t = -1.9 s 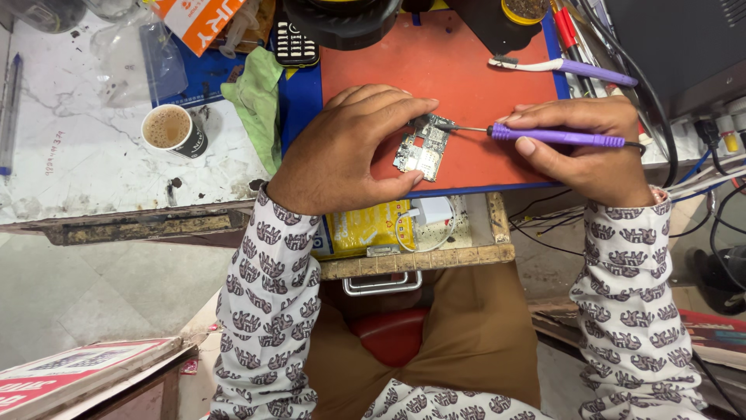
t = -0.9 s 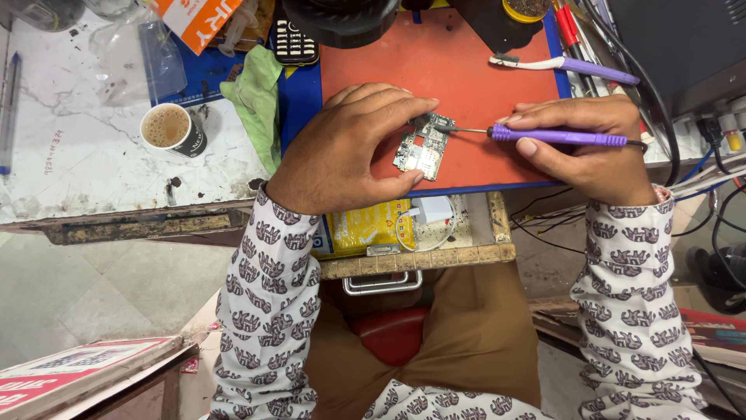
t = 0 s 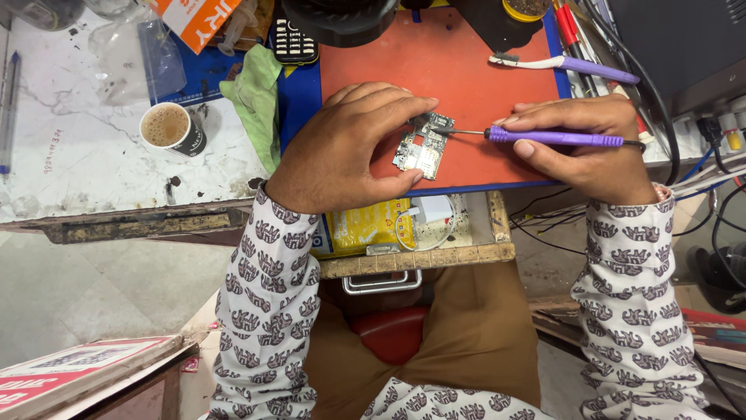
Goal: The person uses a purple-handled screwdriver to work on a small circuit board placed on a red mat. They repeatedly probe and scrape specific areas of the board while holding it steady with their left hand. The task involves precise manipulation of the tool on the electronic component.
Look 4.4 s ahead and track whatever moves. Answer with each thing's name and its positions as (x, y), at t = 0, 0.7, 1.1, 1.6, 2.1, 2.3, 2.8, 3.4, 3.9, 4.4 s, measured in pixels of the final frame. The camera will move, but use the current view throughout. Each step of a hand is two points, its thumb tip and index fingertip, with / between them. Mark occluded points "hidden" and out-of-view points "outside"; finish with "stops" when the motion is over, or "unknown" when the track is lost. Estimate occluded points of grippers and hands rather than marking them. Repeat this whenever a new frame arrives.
left hand: (411, 175)/(428, 102) (410, 175)/(429, 103) (416, 175)/(431, 105) (417, 175)/(430, 105) (423, 175)/(434, 74) (419, 176)/(433, 70) (415, 175)/(431, 86) (420, 175)/(430, 97) stops
right hand: (516, 142)/(511, 121) (515, 144)/(510, 125) (513, 145)/(508, 126) (516, 141)/(510, 123) (524, 128)/(521, 114) (522, 130)/(518, 116) (521, 138)/(517, 126) (515, 146)/(511, 128) (513, 151)/(507, 136) (518, 147)/(514, 131)

